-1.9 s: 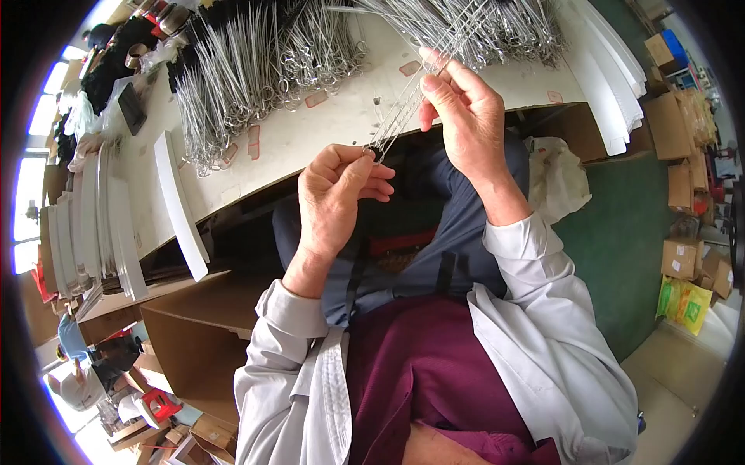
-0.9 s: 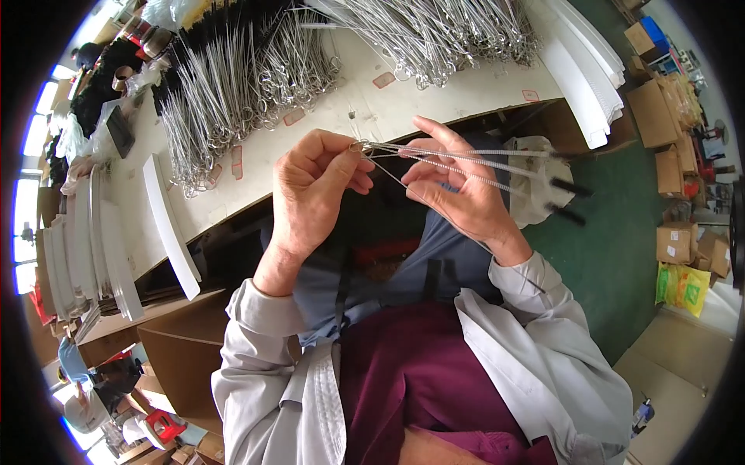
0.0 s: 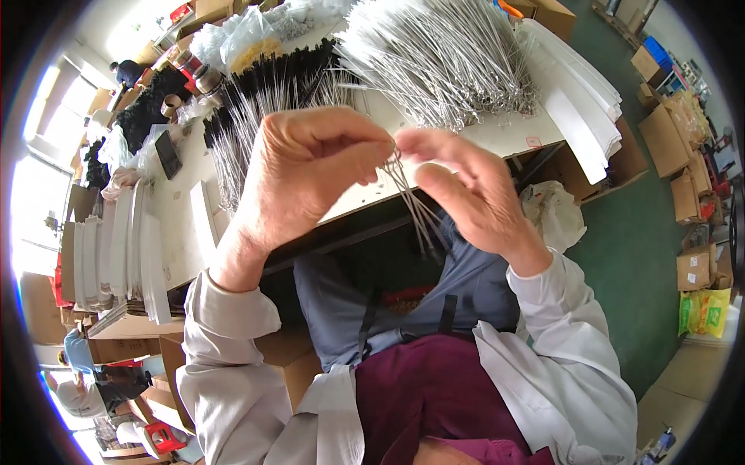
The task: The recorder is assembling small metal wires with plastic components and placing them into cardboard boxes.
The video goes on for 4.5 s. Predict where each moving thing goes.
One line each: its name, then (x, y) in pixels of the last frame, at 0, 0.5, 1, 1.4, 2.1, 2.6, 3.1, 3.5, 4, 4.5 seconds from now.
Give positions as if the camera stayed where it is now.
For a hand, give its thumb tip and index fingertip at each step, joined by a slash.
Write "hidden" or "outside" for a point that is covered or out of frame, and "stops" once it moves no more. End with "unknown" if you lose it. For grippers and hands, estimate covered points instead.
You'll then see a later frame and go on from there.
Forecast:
black-bristled wire brush set on a ring: (413, 203) (416, 219) (411, 220) (398, 204) (387, 217) (409, 211) (438, 200) (483, 223) (550, 163) (526, 67)
left hand: (376, 154)/(386, 150) (377, 164)/(379, 159) (394, 181)/(396, 177) (385, 183)/(388, 177) (375, 183)/(379, 183) (346, 135)/(364, 150) (351, 173)/(351, 172) (413, 228)/(425, 218) (490, 214)/(489, 224) (516, 110)/(525, 91)
right hand: (415, 173)/(406, 147) (394, 174)/(394, 163) (405, 163)/(408, 157) (414, 162)/(416, 158) (409, 191)/(412, 189) (402, 206)/(385, 202) (459, 211)/(459, 209) (483, 229)/(480, 226) (541, 172)/(514, 169) (521, 91)/(518, 94)

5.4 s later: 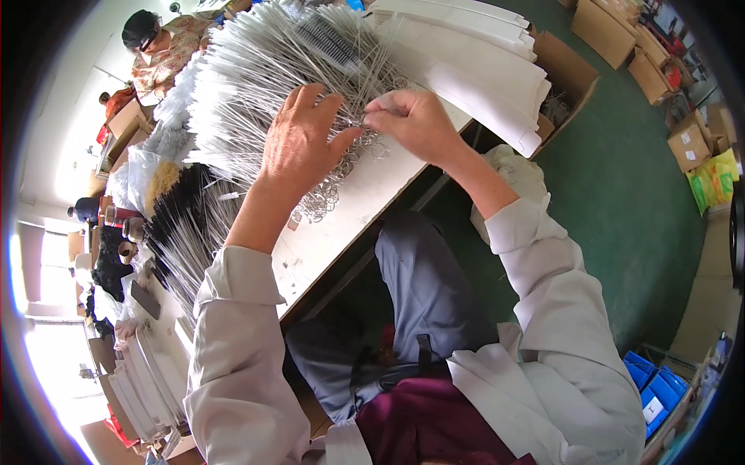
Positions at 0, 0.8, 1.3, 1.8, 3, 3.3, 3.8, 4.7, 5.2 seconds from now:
black-bristled wire brush set on a ring: (355, 76) (353, 82) (348, 110) (350, 128) (350, 118) (352, 132) (197, 276) (253, 300) (277, 308)
white-bristled wire brush set on a ring: hidden hidden (284, 111) (280, 116) (178, 105) (152, 260) (233, 359) (265, 339) (278, 338)
left hand: (354, 133)/(337, 97) (333, 118)/(331, 115) (332, 141)/(332, 135) (337, 158)/(320, 155) (67, 155)/(78, 144) (52, 270)/(60, 261) (170, 320)/(170, 330) (199, 339)/(193, 327) (221, 338)/(222, 327)
right hand: (362, 119)/(368, 111) (367, 134)/(371, 134) (367, 159)/(369, 162) (356, 179)/(359, 182) (357, 161)/(367, 167) (365, 173)/(385, 181) (222, 301)/(228, 303) (272, 318)/(283, 336) (295, 325)/(307, 338)

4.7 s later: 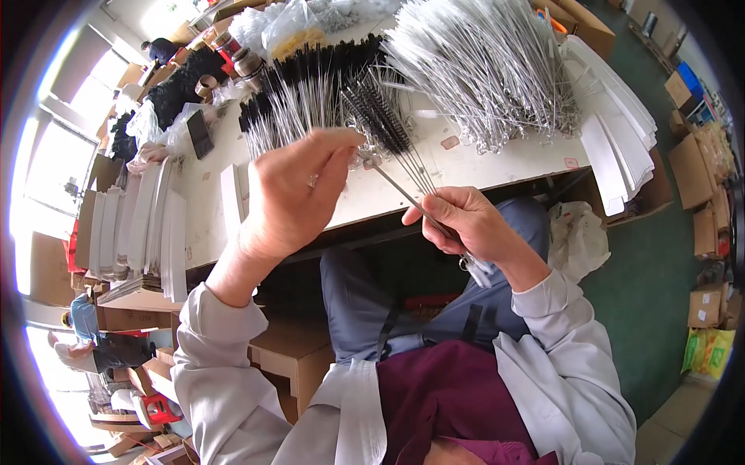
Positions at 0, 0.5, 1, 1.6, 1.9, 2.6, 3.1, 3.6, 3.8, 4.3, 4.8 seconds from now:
black-bristled wire brush set on a ring: (413, 169) (415, 195) (409, 224) (408, 224) (374, 260) (371, 286) (361, 281) (369, 279) (355, 271) (377, 257) (400, 242)
white-bristled wire brush set on a ring: (417, 207) (408, 219) (397, 237) (407, 230) (379, 267) (386, 293) (380, 286) (376, 281) (383, 274) (377, 252) (412, 249)
long white cardboard box: (232, 209) (232, 209) (232, 209) (239, 233) (217, 240) (237, 233) (248, 235) (293, 249) (272, 247) (310, 240) (321, 225)
left hand: (344, 160)/(354, 142) (349, 182)/(359, 173) (316, 192)/(314, 183) (250, 248)/(235, 248) (233, 234)/(235, 224) (250, 220)/(257, 205) (269, 224)/(279, 211) (291, 241)/(300, 233) (272, 232)/(280, 229) (312, 221)/(324, 221) (324, 211)/(343, 213)
right hand: (425, 195)/(409, 222) (429, 219)/(418, 241) (423, 248)/(418, 268) (417, 244)/(421, 259) (394, 276)/(403, 296) (394, 296)/(412, 322) (392, 289)/(412, 314) (377, 295)/(387, 287) (399, 296)/(409, 281) (395, 219)/(391, 232) (434, 207)/(413, 201)

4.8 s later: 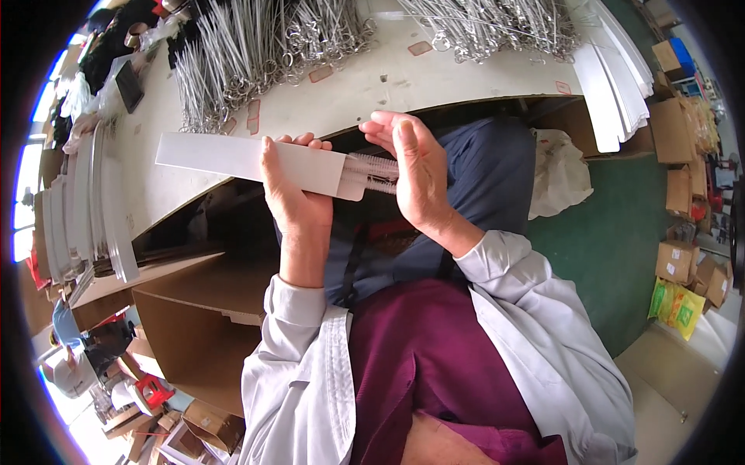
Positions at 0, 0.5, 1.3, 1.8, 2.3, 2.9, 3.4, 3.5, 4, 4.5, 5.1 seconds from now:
black-bristled wire brush set on a ring: (359, 170) (344, 210) hidden hidden hidden hidden hidden hidden hidden hidden hidden
white-bristled wire brush set on a ring: (375, 177) (351, 203) (357, 183) (393, 166) (386, 178) (387, 185) (386, 191) (385, 196) hidden hidden hidden
long white cardboard box: (256, 160) (241, 169) (264, 170) (307, 201) (357, 216) (360, 223) (359, 229) (359, 231) (367, 232) (372, 222) (374, 229)
left hand: (263, 141)/(287, 140) (243, 153)/(268, 151) (274, 156)/(308, 147) (353, 247)/(341, 216) (368, 241)/(348, 198) (364, 239)/(344, 205) (361, 245)/(344, 209) (363, 248)/(346, 211) (384, 253)/(360, 199) (392, 238)/(374, 187) (394, 238)/(367, 200)
right hand: (403, 124)/(373, 118) (358, 184)/(360, 183) (361, 149)/(354, 132) (373, 178)/(372, 167) (388, 187)/(392, 153) (400, 176)/(398, 174) (400, 180)/(396, 185) (396, 186)/(395, 189) (404, 223)/(383, 214) (404, 207)/(389, 191) (386, 217)/(381, 208)

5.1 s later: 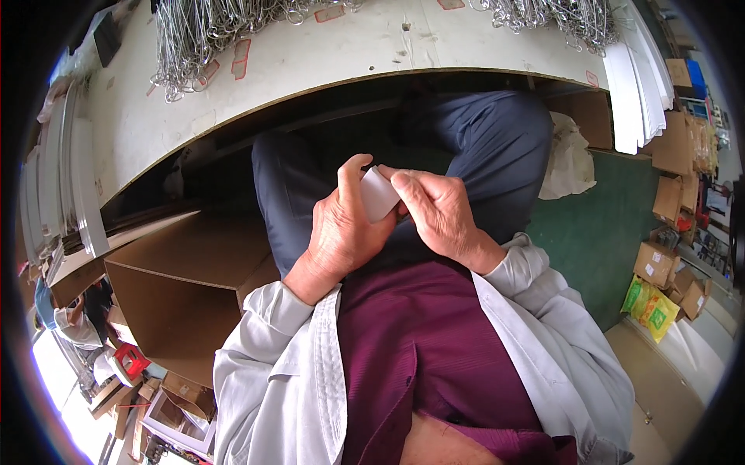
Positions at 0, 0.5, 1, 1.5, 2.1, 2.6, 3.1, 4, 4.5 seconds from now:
long white cardboard box: (376, 196) (377, 197) (366, 198) (354, 200) (207, 239) (94, 236) (78, 195) (82, 176) (73, 177)
left hand: (394, 206)/(368, 160) (392, 206)/(371, 165) (389, 205)/(362, 164) (373, 203)/(355, 169) (243, 242)/(233, 226) (106, 248)/(103, 239) (94, 191)/(88, 187) (87, 248)/(85, 252) (121, 172)/(99, 168)
right hand: (391, 183)/(383, 172) (388, 172)/(391, 177) (379, 193)/(374, 164) (370, 204)/(360, 166) (375, 107)/(371, 88) (387, 53)/(382, 48) (388, 55)/(385, 52) (354, 58)/(353, 56) (374, 66)/(378, 63)

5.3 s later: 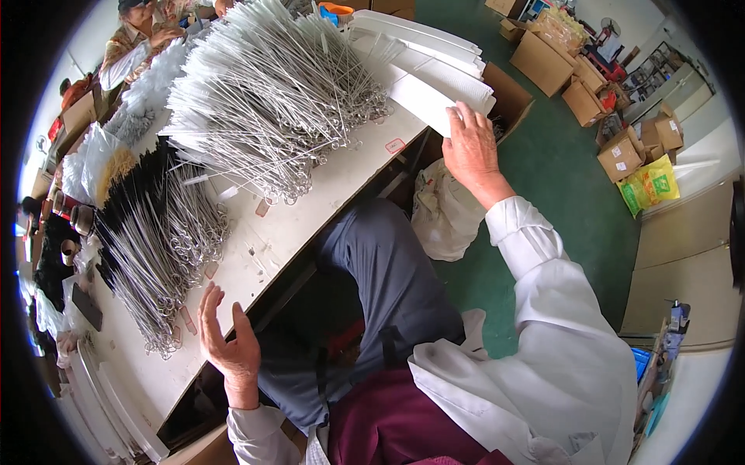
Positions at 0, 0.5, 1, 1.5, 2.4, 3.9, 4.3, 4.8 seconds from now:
flat white cardboard box blank: (428, 105) (459, 144) (400, 259) (271, 331) (250, 361) (238, 338) (235, 319) (214, 308)
left hand: (231, 309)/(216, 289) (281, 284)/(275, 263) (379, 312)/(377, 269) (299, 321)/(278, 277) (288, 333)/(260, 303) (263, 343)/(234, 311) (244, 337)/(212, 311) (237, 304)/(208, 286)
right hand: (450, 138)/(452, 109) (503, 198)/(506, 165) (476, 286)/(471, 258) (337, 304)/(308, 274) (300, 305)/(303, 297) (278, 310)/(263, 290) (262, 307)/(238, 286) (258, 279)/(229, 261)

